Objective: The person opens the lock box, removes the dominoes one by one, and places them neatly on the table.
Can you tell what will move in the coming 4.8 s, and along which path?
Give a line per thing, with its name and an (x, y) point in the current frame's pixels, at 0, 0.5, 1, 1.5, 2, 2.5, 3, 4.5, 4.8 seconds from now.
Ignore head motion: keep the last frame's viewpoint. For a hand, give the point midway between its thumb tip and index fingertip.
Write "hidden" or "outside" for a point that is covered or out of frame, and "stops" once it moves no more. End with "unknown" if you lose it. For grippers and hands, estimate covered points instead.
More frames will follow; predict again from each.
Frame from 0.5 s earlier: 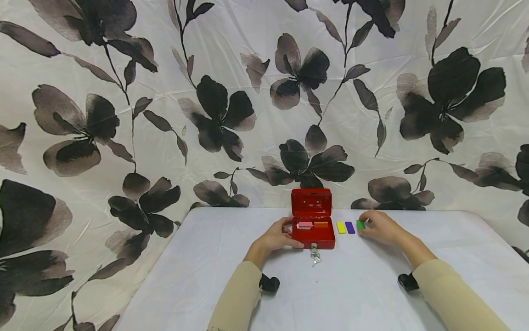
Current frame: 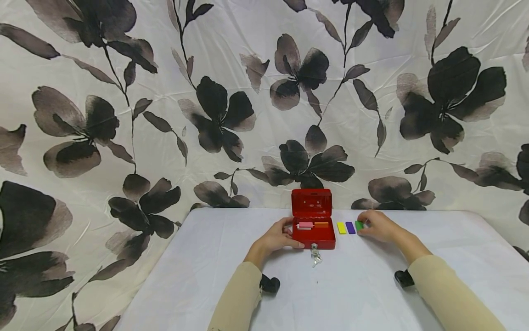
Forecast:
right hand: (348, 226) (347, 228) (347, 228) (348, 223) (347, 220) (329, 221) (318, 223) (315, 233) (314, 234)

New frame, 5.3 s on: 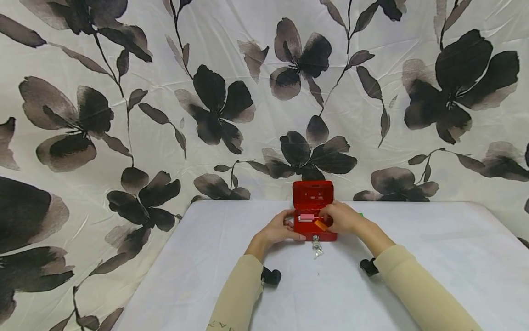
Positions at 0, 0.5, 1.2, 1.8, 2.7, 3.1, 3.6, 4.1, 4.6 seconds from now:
orange domino: (321, 224) (318, 225) (317, 225) (317, 225) (320, 223) (324, 221) (336, 219) (355, 217) (368, 215)
right hand: (313, 224) (311, 225) (308, 225) (309, 226) (310, 224) (314, 221) (327, 219) (345, 218) (357, 216)

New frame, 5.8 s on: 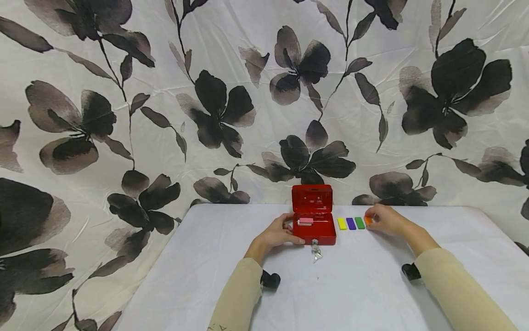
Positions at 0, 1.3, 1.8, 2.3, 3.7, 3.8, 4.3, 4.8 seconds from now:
right hand: (356, 222) (361, 222) (351, 218) (329, 218) (301, 225) (301, 225) (299, 227) (298, 229)

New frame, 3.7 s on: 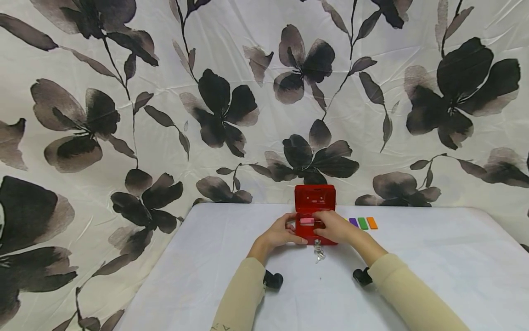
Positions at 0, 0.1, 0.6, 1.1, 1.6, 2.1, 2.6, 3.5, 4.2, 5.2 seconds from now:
pink domino: (308, 220) (308, 220) (304, 221) (304, 229) (302, 230) (303, 230) (306, 229) (305, 230) (303, 231) (306, 226)

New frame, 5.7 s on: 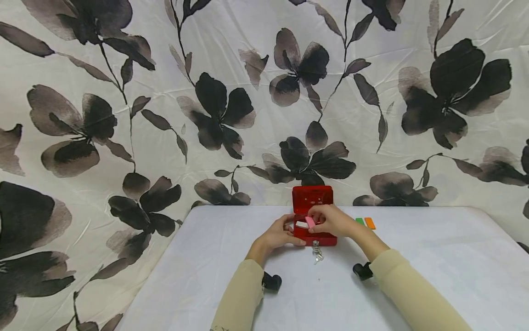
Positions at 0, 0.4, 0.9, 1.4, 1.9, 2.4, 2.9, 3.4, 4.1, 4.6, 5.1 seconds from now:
pink domino: (310, 222) (319, 220) (333, 222) (351, 221) (367, 221) (378, 219) stops
right hand: (300, 223) (310, 221) (323, 223) (340, 223) (356, 224) (367, 221) stops

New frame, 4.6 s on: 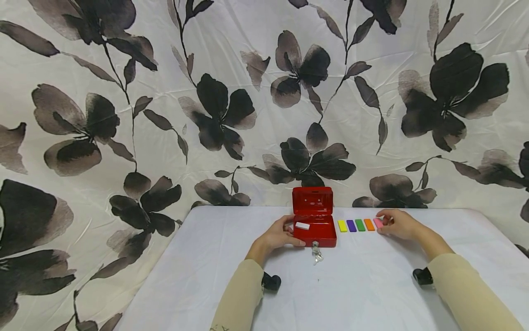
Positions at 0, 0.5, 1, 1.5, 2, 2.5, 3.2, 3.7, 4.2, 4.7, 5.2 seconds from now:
right hand: (367, 223) (370, 222) (354, 221) (331, 225) (311, 227) (302, 226) (295, 228) stops

